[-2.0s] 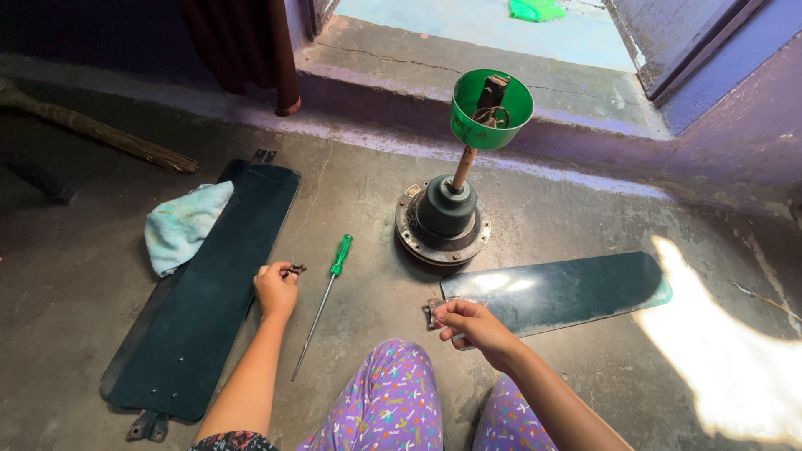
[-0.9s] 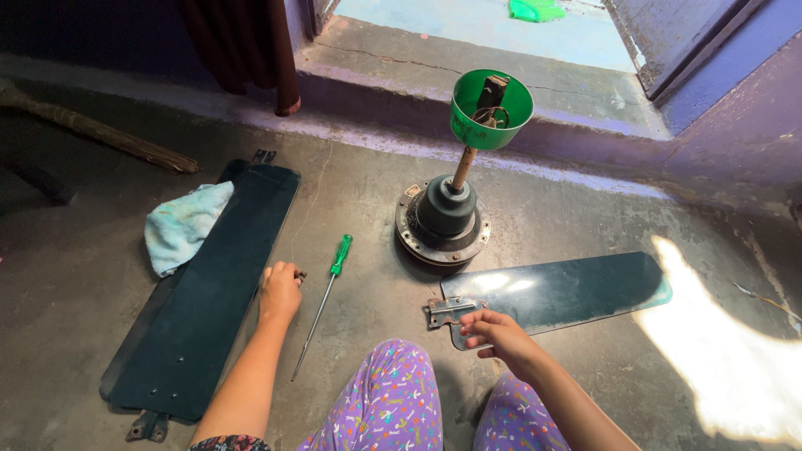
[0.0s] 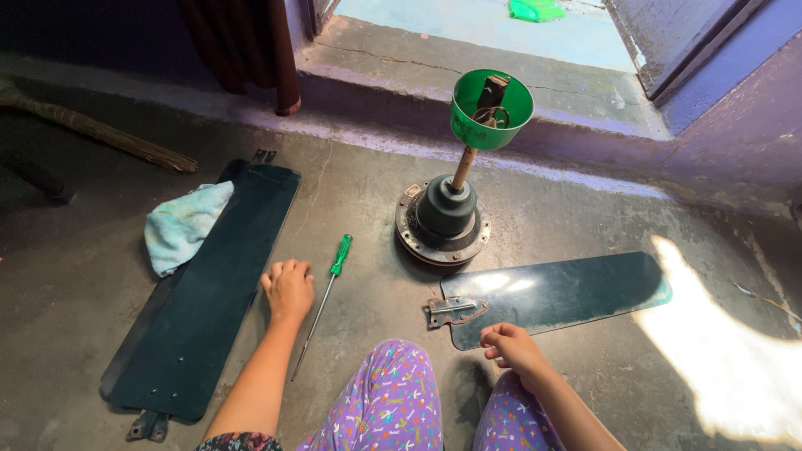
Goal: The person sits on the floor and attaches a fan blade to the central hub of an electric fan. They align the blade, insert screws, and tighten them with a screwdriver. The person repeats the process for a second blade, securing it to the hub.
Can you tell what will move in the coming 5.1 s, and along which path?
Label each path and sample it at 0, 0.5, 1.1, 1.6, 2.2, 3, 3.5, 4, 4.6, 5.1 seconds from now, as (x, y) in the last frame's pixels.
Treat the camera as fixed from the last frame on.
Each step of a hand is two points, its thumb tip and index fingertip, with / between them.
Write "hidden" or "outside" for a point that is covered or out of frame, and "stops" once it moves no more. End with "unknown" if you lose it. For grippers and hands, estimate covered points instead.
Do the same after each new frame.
dark green fan blade: (551, 294) (551, 294) (599, 262) (583, 290) (425, 325) (276, 257) (147, 265) (193, 286) (187, 294) (147, 290)
dark green fan blade: (213, 291) (213, 291) (213, 291) (213, 291) (213, 291) (213, 291) (213, 291) (213, 291) (241, 280) (206, 281)
dark green fan blade: (153, 301) (153, 301) (153, 301) (153, 301) (153, 301) hidden hidden hidden hidden (246, 231)
left hand: (310, 277)/(309, 263) (437, 301)/(422, 291) (563, 239)/(555, 249) (382, 245)/(390, 251) (316, 298)/(292, 249) (211, 291)/(199, 313) (127, 279)/(112, 294) (218, 313)/(207, 310) (243, 326)/(228, 311) (207, 318)/(194, 306)
right hand: (487, 338)/(484, 336) (510, 325)/(508, 322) (671, 311)/(611, 299) (719, 317)/(683, 287) (504, 315)/(480, 306) (484, 311)/(465, 294) (499, 323)/(479, 313) (487, 297)/(468, 290) (457, 286)/(442, 279) (475, 293)/(457, 289)

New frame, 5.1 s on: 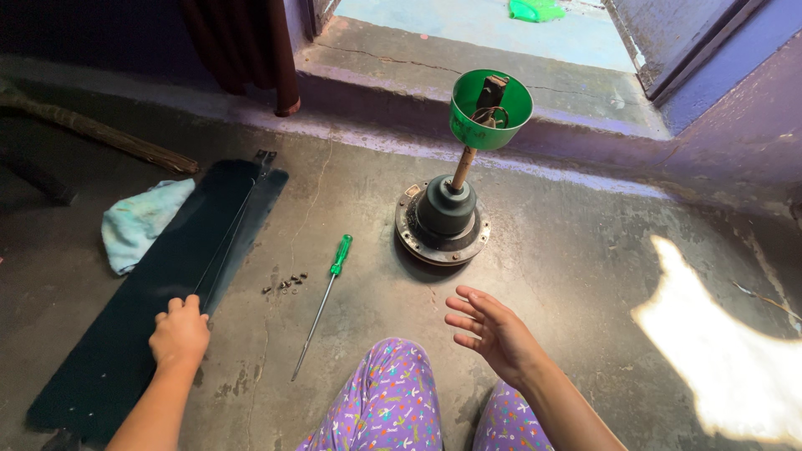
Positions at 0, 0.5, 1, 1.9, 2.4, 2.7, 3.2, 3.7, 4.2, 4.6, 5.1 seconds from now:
dark green fan blade: (207, 282) (189, 286) stops
fan motor hub with rod and green canopy: (446, 207) (446, 207) (446, 207) (426, 243) (406, 272) (396, 274) (410, 267) (480, 209) stops
left hand: (208, 318)/(194, 307) (241, 296)/(227, 276) (443, 227)/(415, 201) (440, 192)/(441, 182) (423, 253)/(402, 229) (367, 261)/(325, 272) (379, 264)/(349, 283) (455, 219)/(455, 242) (375, 264)/(370, 268) (307, 348)/(286, 327) (203, 344)/(124, 313)
right hand: (474, 294)/(457, 290) (511, 319)/(505, 320) (545, 319)/(534, 317) (571, 330)/(555, 327) (491, 312)/(480, 310) (488, 316)/(479, 315) (479, 321)/(477, 314) (474, 330)/(478, 315) (463, 345)/(465, 328) (428, 347)/(431, 327) (415, 319)/(413, 280)

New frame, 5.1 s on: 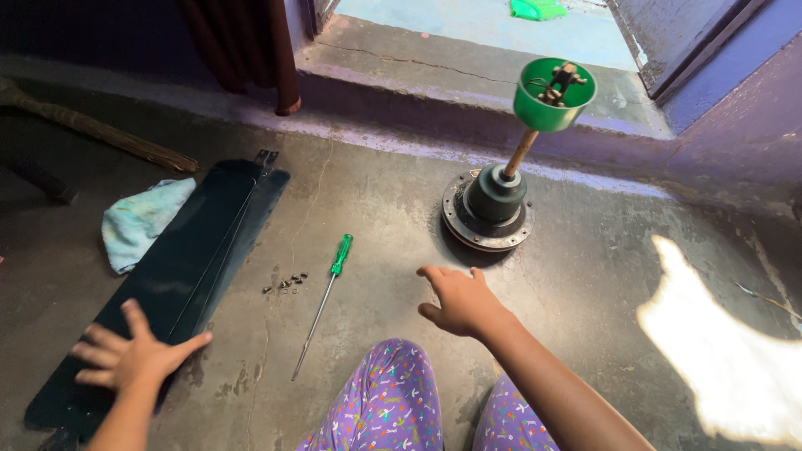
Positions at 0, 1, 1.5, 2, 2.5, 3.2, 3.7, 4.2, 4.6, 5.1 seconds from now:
dark green fan blade: (145, 292) (131, 281) (153, 155) (408, 193) (493, 296) (480, 285) (485, 297) stops
left hand: (207, 337)/(126, 305) (73, 327)/(56, 337) (113, 277)/(111, 299) (452, 299)/(449, 307) (330, 245)/(338, 250) (379, 275)/(385, 280) (365, 310)/(361, 300) (228, 303)/(223, 293) (182, 274)/(164, 266) (183, 260)/(152, 254)
right hand: (425, 312)/(422, 274) (419, 326)/(421, 319) (419, 312)/(425, 282) (524, 246)/(531, 268) (608, 288)/(619, 310) (520, 347)/(533, 306) (484, 365)/(495, 313) (456, 344)/(465, 297) (404, 274)/(409, 236) (394, 299)/(391, 255)

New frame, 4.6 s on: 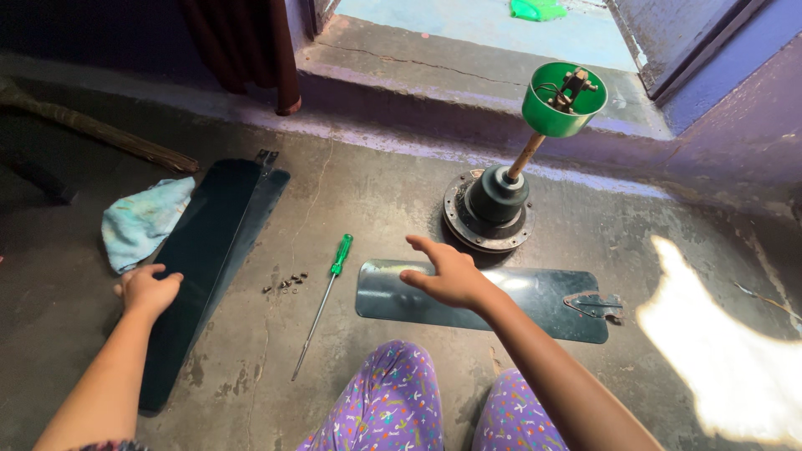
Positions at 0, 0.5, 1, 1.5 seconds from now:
left hand: (181, 275)/(163, 267) (182, 261)/(151, 255) (176, 267)/(142, 249) (102, 256)/(101, 254)
right hand: (403, 277)/(408, 238) (394, 302)/(391, 258) (385, 299)/(383, 257) (392, 292)/(393, 250)

